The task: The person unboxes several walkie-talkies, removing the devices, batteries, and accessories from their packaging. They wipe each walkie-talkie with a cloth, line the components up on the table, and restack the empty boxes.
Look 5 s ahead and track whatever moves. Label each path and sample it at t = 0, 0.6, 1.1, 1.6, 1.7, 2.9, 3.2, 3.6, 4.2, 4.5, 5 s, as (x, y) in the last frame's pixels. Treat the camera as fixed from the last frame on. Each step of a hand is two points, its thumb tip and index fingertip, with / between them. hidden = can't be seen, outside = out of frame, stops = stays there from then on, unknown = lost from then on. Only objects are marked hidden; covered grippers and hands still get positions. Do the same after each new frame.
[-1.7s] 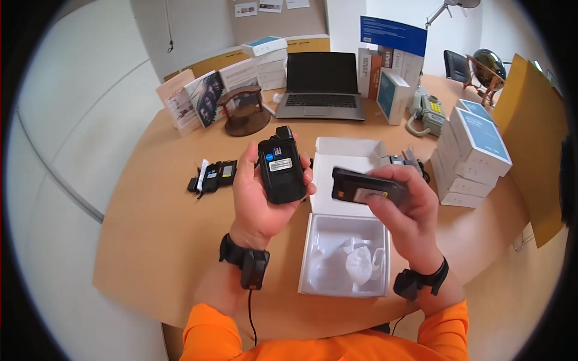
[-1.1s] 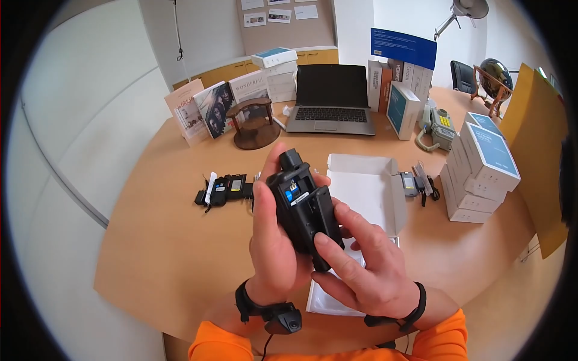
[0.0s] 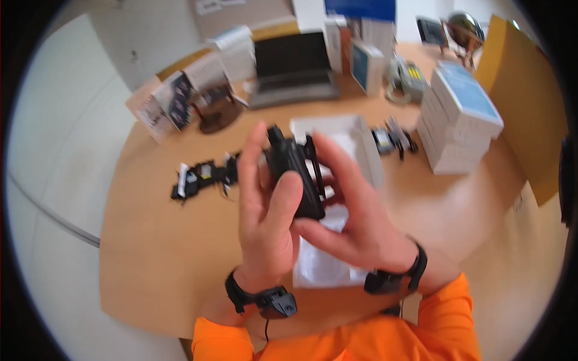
black walkie-talkie: (291, 176) (418, 174) (413, 186) (375, 233) (380, 229) (395, 194) (396, 204) (390, 195) (357, 221) (369, 207) (366, 209)
translucent white plastic bag: (355, 251) (355, 251) (352, 252) (341, 253) (337, 245) (350, 207) (341, 213) (333, 191) (309, 177) (315, 181) (311, 183)
left hand: (295, 181)/(265, 127) (353, 250)/(358, 237) (346, 258)/(352, 241) (318, 239)/(342, 206) (308, 222)/(325, 186) (336, 203)/(346, 197) (338, 207)/(360, 207) (323, 204)/(328, 192) (302, 182)/(319, 176) (320, 190)/(340, 191) (326, 200)/(336, 193)
right hand: (303, 227)/(317, 139) (427, 169)/(409, 161) (418, 185)/(400, 174) (382, 246)/(359, 221) (389, 240)/(365, 217) (401, 195)/(380, 184) (406, 201)/(379, 196) (397, 191)/(378, 181) (363, 228)/(346, 205) (375, 210)/(361, 187) (367, 217)/(360, 187)

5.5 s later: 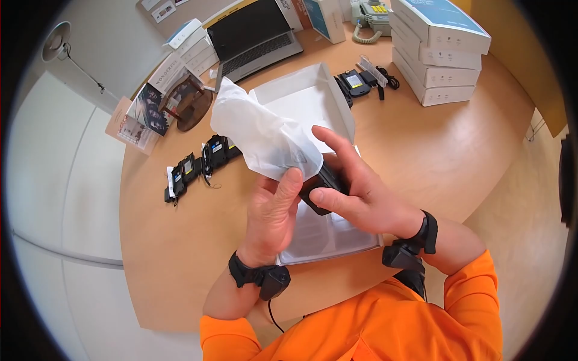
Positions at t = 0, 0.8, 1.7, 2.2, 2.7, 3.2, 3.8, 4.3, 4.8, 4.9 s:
black walkie-talkie: (316, 180) (301, 196) (299, 171) (313, 153) (283, 176) (279, 172) (281, 192) (271, 196) (283, 182) (279, 190)
translucent white plastic bag: (264, 134) (306, 145) (285, 135) (312, 128) (273, 151) (261, 146) (258, 182) (248, 190) (257, 176) (254, 181)
left hand: (291, 167)/(296, 140) (266, 164)/(318, 168) (293, 188)/(273, 144) (321, 198)/(303, 152) (295, 188)/(298, 152) (283, 185)/(293, 146) (235, 203)/(281, 144) (179, 205)/(264, 155) (202, 178)/(260, 135) (201, 172)/(254, 136)
right hand: (316, 197)/(316, 133) (331, 175)/(333, 166) (316, 212)/(310, 184) (319, 199)/(305, 172) (308, 216)/(295, 188) (318, 206)/(306, 183) (307, 217)/(299, 188) (311, 221)/(310, 191) (320, 205)/(327, 191) (320, 211)/(324, 201)

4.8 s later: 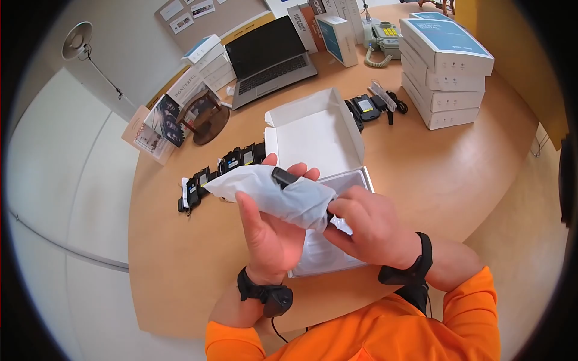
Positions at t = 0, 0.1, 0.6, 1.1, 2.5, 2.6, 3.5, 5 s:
black walkie-talkie: (298, 200) (294, 207) (290, 221) (317, 235) (314, 233) (313, 234) (301, 207) (340, 198)
translucent white plastic bag: (275, 194) (272, 198) (272, 202) (307, 209) (311, 211) (310, 211) (281, 192) (338, 198)
left hand: (227, 192)/(279, 157) (226, 187)/(274, 158) (242, 195)/(278, 162) (284, 200)/(321, 168) (295, 179)/(328, 185) (295, 180)/(326, 185) (288, 198)/(296, 165) (365, 229)/(324, 184)
right hand: (330, 222)/(336, 210) (329, 228)/(333, 218) (318, 250)/(315, 241) (337, 208)/(339, 208) (334, 204)/(335, 199) (335, 206)/(336, 204) (318, 242)/(315, 212) (342, 207)/(336, 166)

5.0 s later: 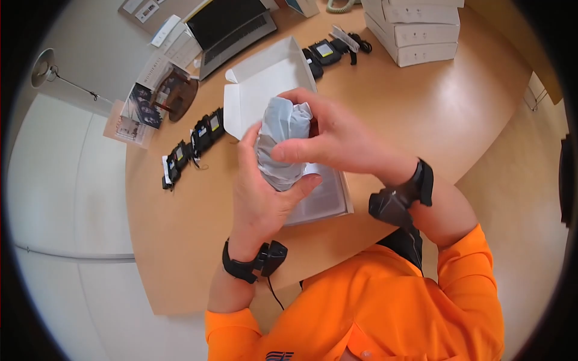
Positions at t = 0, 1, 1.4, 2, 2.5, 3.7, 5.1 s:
black walkie-talkie: (283, 144) (308, 182) hidden hidden hidden hidden hidden
translucent white plastic bag: (283, 144) (313, 180) (310, 171) stops
antenna in white sleeve: (166, 170) (166, 170) (166, 170) (166, 170) (157, 171) (288, 146) (288, 146)
black wrist strap: hidden hidden (167, 182) (167, 182) (167, 182) (166, 177) (236, 122)
left hand: (316, 175)/(268, 133) (309, 228)/(312, 215) (296, 231)/(294, 213) (160, 188)/(158, 177) (156, 178)/(160, 182) (170, 182)/(172, 185) (195, 139)/(202, 124)
right hand: (280, 152)/(276, 112) (317, 172)/(305, 160) (305, 78)/(305, 82) (330, 79)/(338, 94) (325, 83)/(332, 95) (327, 85)/(332, 96) (325, 90)/(331, 97)

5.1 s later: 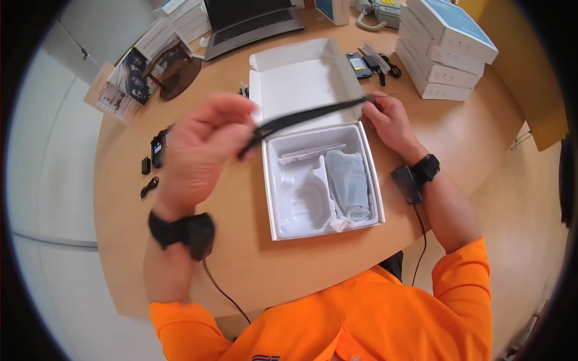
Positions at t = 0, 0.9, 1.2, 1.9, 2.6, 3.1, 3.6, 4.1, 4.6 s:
black wrist strap: (303, 116) (313, 150) stops
coiled black USB cable: (149, 187) (149, 187) (149, 187) (313, 148) (307, 153) stops
black USB power adapter: (145, 166) (145, 166) (145, 166) (145, 166) (145, 166) (145, 167) (282, 206) (310, 198) (302, 204)
left hand: (240, 124)/(250, 107) (281, 143)/(278, 140) (144, 185)/(142, 177) (295, 160)/(301, 137) (235, 138)/(240, 132) (151, 172)/(146, 161) (274, 216)/(291, 190) (309, 201)/(311, 188) (246, 124)/(255, 118)
right hand: (361, 104)/(362, 112) (363, 103)/(360, 109) (360, 104)/(358, 109) (361, 105)/(362, 110) (363, 103)/(364, 113) (361, 101)/(363, 108) (358, 103)/(359, 107) (362, 97)/(358, 107) (365, 124)/(354, 94)

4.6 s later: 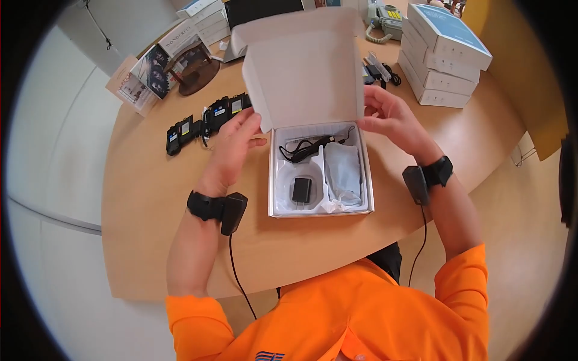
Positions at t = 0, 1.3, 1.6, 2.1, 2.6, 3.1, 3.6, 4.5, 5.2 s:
white cardboard box with blue lid: (318, 152) (309, 147) (308, 143) (309, 133) (309, 130) (310, 144) (228, 199) (129, 208) (124, 207)
left hand: (257, 114)/(265, 111) (283, 180)/(249, 127) (283, 174)/(244, 118) (284, 159)/(249, 120) (281, 154)/(241, 102) (263, 153)/(255, 129) (182, 223)/(182, 219) (141, 212)/(126, 199) (140, 204)/(129, 196)
right hand: (359, 119)/(352, 94) (367, 145)/(366, 113) (368, 148)/(362, 101) (387, 105)/(353, 101) (390, 134)/(362, 96) (366, 158)/(349, 124) (307, 223)/(288, 207) (415, 165)/(410, 159) (467, 107)/(485, 77)

